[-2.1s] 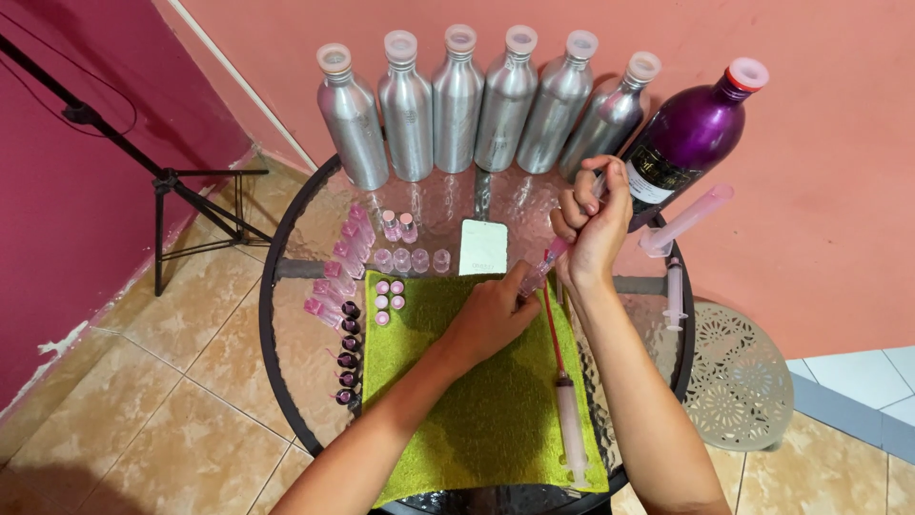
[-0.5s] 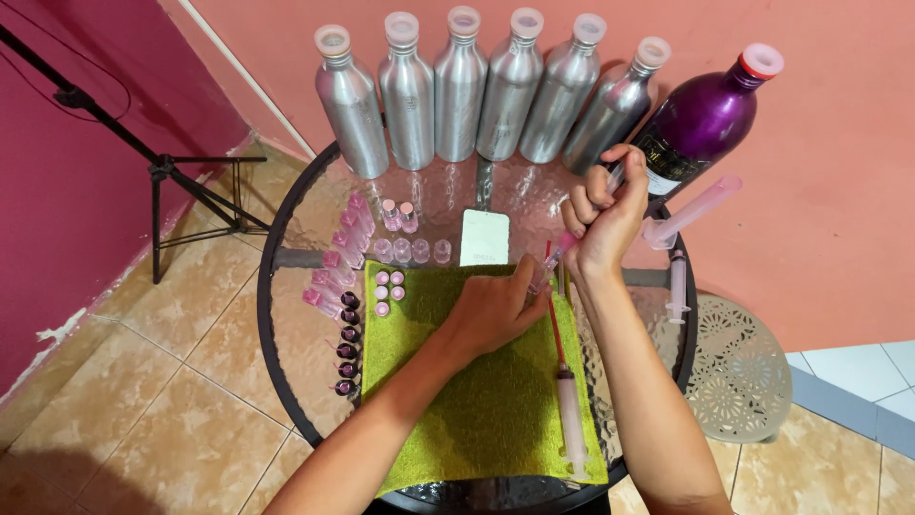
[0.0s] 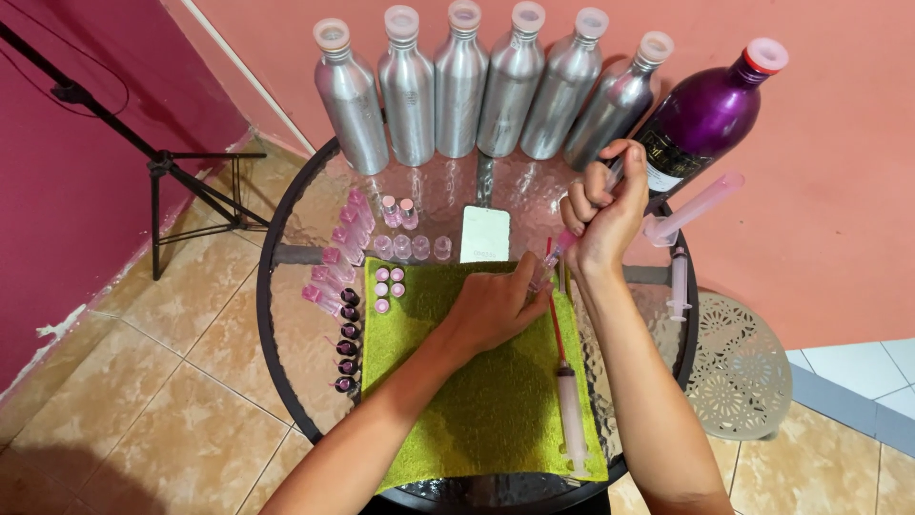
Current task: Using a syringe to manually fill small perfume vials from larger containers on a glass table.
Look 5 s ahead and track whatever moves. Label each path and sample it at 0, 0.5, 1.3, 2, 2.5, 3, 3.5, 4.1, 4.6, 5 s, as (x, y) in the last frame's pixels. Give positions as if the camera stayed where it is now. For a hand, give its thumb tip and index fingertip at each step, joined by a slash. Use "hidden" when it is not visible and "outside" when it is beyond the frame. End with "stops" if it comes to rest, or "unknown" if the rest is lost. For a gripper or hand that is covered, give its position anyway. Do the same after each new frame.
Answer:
small glass perfume vial: (539, 279) (538, 279) (535, 276) (493, 241) (485, 232) (492, 233) (501, 240) (505, 240) stops
left hand: (550, 288)/(537, 273) (549, 288)/(535, 274) (543, 283)/(532, 274) (511, 250)/(497, 229) (499, 242)/(481, 221) (506, 244)/(489, 225) (514, 251)/(502, 230) (514, 252)/(506, 232) stops
right hand: (632, 150)/(611, 154) (631, 149)/(609, 151) (641, 149)/(610, 148) (668, 152)/(604, 163) (668, 155)/(602, 204) (679, 170)/(626, 214) (682, 172)/(631, 214) (682, 168)/(634, 212) (681, 172)/(638, 214) (678, 175)/(638, 213)

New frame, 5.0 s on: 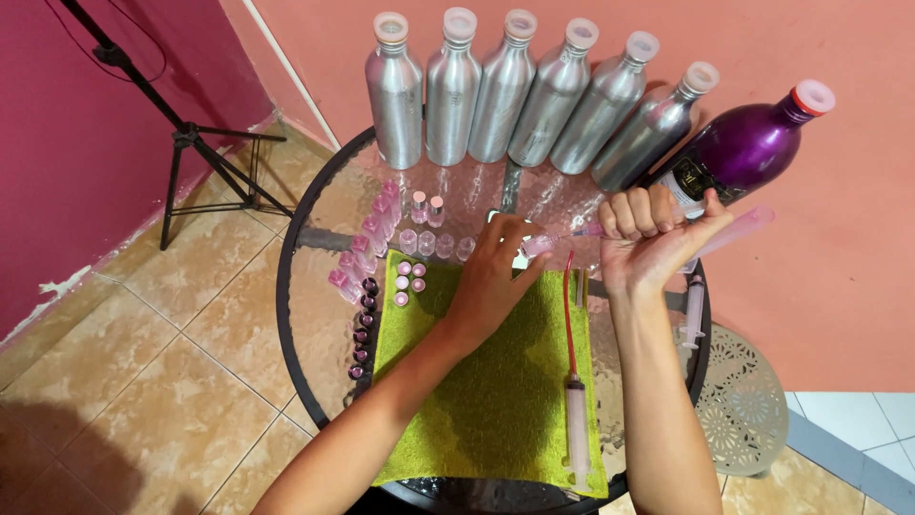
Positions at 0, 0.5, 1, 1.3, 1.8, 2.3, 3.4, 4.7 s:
small syringe with pink liquid: (635, 222) (634, 220) (631, 220) (633, 217) (633, 216) (632, 217) (619, 219) (596, 226)
small glass perfume vial: (536, 246) (535, 247) (537, 248) (537, 248) (536, 248) (537, 249) (534, 251) (563, 281)
left hand: (545, 256)/(541, 234) (545, 257)/(537, 239) (545, 259)/(536, 240) (545, 259)/(536, 242) (543, 260)/(535, 241) (545, 259)/(534, 242) (542, 262)/(534, 244) (569, 293)/(567, 284)
right hand: (713, 196)/(668, 230) (711, 194)/(669, 230) (700, 190)/(663, 225) (701, 186)/(666, 222) (696, 187)/(666, 222) (692, 189)/(665, 223) (671, 191)/(651, 226) (623, 178)/(603, 178)

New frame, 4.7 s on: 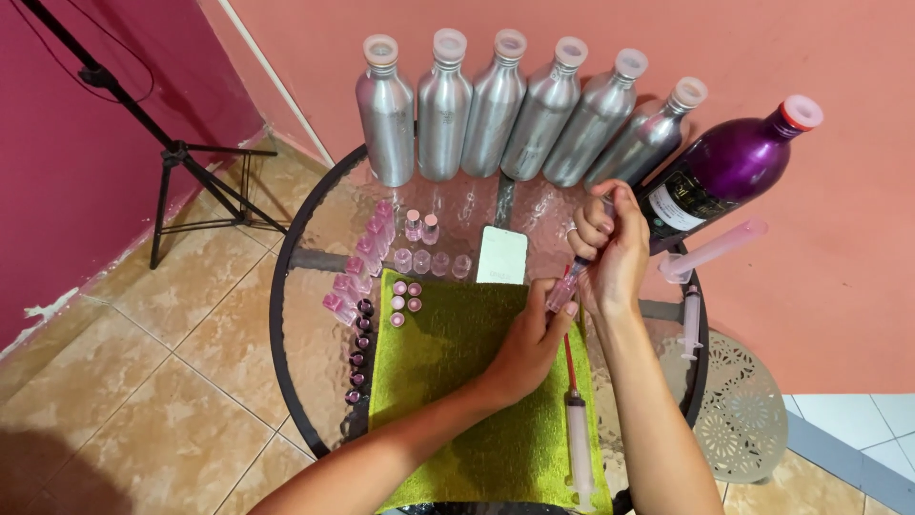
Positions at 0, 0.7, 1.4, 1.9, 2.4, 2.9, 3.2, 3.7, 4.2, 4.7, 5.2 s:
small syringe with pink liquid: (592, 239) (600, 240) (602, 238) (597, 221) (607, 238) (608, 239) (612, 242) (617, 241) (620, 242) stops
small glass perfume vial: (560, 295) (563, 294) (556, 289) (542, 274) (562, 294) (563, 297) stops
left hand: (567, 306)/(565, 297) (572, 306)/(569, 289) (566, 301)/(561, 281) (551, 287)/(543, 272) (572, 308)/(564, 289) stops
right hand: (617, 192)/(598, 191) (632, 189)/(612, 185) (646, 189)/(621, 180) (636, 195)/(625, 177) (649, 189)/(625, 179) (647, 190)/(625, 176) (653, 190)/(629, 174) (662, 192)/(636, 173) (668, 191)/(642, 176) (671, 192)/(645, 175) (676, 193)/(648, 175)

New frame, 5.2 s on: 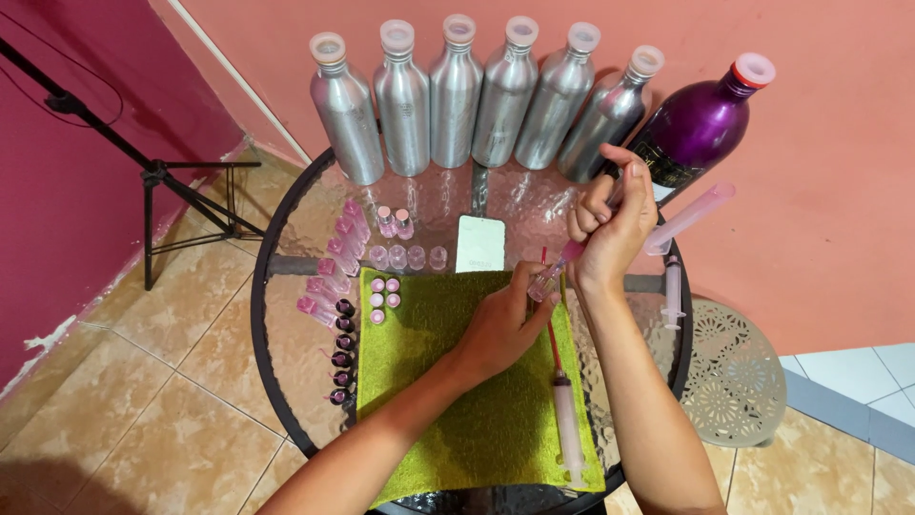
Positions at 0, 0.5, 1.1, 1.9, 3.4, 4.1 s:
small syringe with pink liquid: (593, 222) (595, 221) (596, 220) (573, 205) (584, 211) (570, 198)
small glass perfume vial: (542, 286) (542, 284) (542, 284) (483, 243) (489, 240) (479, 231)
left hand: (553, 297)/(545, 275) (552, 297)/(543, 276) (551, 297)/(544, 274) (493, 251)/(486, 228) (492, 255)/(490, 235) (483, 233)/(482, 211)
right hand: (638, 166)/(609, 151) (638, 165)/(611, 148) (642, 166)/(609, 152) (671, 181)/(591, 173) (671, 180)/(624, 221) (661, 183)/(580, 188)

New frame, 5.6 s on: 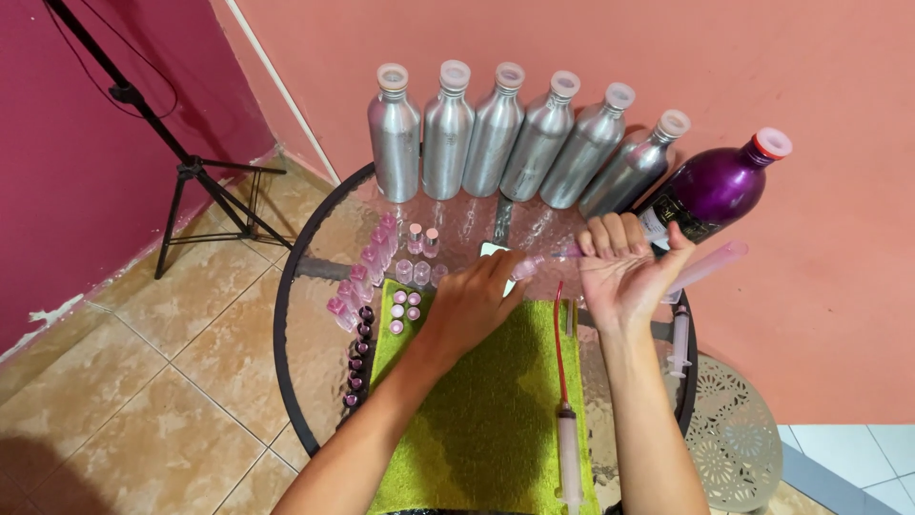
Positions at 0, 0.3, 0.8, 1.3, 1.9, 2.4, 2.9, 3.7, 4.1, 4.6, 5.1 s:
small syringe with pink liquid: (609, 243) (592, 237) (603, 240) (611, 240) (592, 268) (591, 267) (594, 266) (582, 248) (588, 251) (593, 259) (593, 258)
small glass perfume vial: (525, 267) (519, 263) (520, 263) (522, 264) (534, 288) (531, 286) (533, 288) (534, 286) (548, 302) (552, 308) (553, 308)
left hand: (523, 278)/(524, 260) (522, 270)/(516, 254) (520, 272)/(514, 255) (520, 274)/(516, 254) (544, 297)/(533, 281) (541, 295)/(532, 278) (540, 299)/(530, 279) (544, 298)/(533, 282) (562, 318)/(553, 301) (560, 325)/(552, 308) (565, 321)/(555, 310)
right hand: (681, 228)/(642, 256) (663, 220)/(610, 234) (675, 221)/(641, 250) (681, 220)/(647, 248) (632, 252)/(610, 284) (631, 251)/(612, 282) (630, 249)/(613, 282) (615, 227)/(602, 215) (615, 220)/(602, 217) (623, 220)/(613, 220) (622, 218)/(610, 225)

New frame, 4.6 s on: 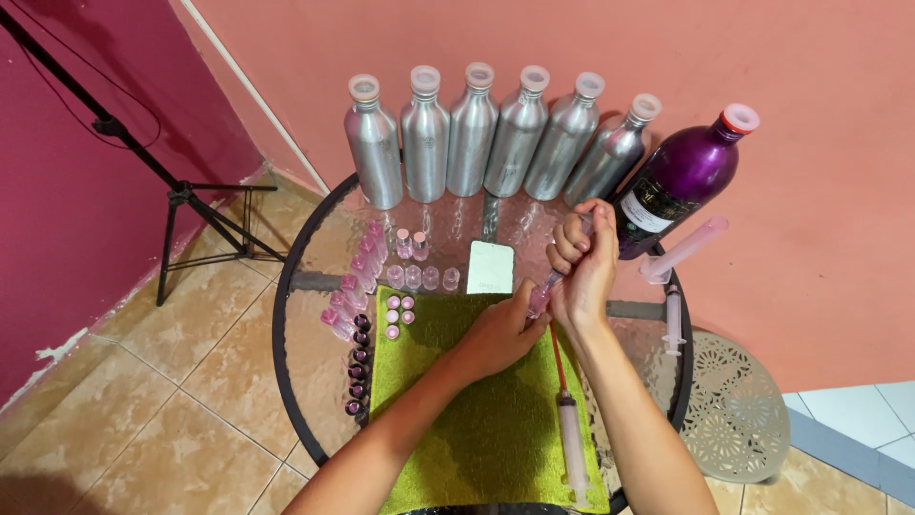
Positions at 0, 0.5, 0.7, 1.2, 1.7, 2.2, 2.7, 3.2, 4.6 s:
small syringe with pink liquid: (570, 250) (570, 249) (568, 249) (562, 249) (569, 253) (574, 254) (558, 237) (574, 252) (586, 256)
small glass perfume vial: (538, 302) (538, 302) (535, 304) (535, 304) (540, 306) (541, 305) (519, 287) (539, 305) (545, 309)
left hand: (546, 318)/(538, 302) (550, 314)/(541, 303) (548, 315)/(539, 305) (543, 312)/(533, 298) (547, 319)/(536, 309) (547, 322)/(537, 308) (524, 301)/(515, 291) (545, 317)/(538, 310) (552, 317)/(539, 316)
right hand: (596, 209)/(585, 211) (594, 207)/(583, 215) (593, 205)/(579, 215) (581, 211)/(570, 210) (595, 207)/(581, 216) (603, 208)/(586, 214) (579, 215)/(575, 191) (599, 206)/(580, 197) (617, 206)/(598, 205)

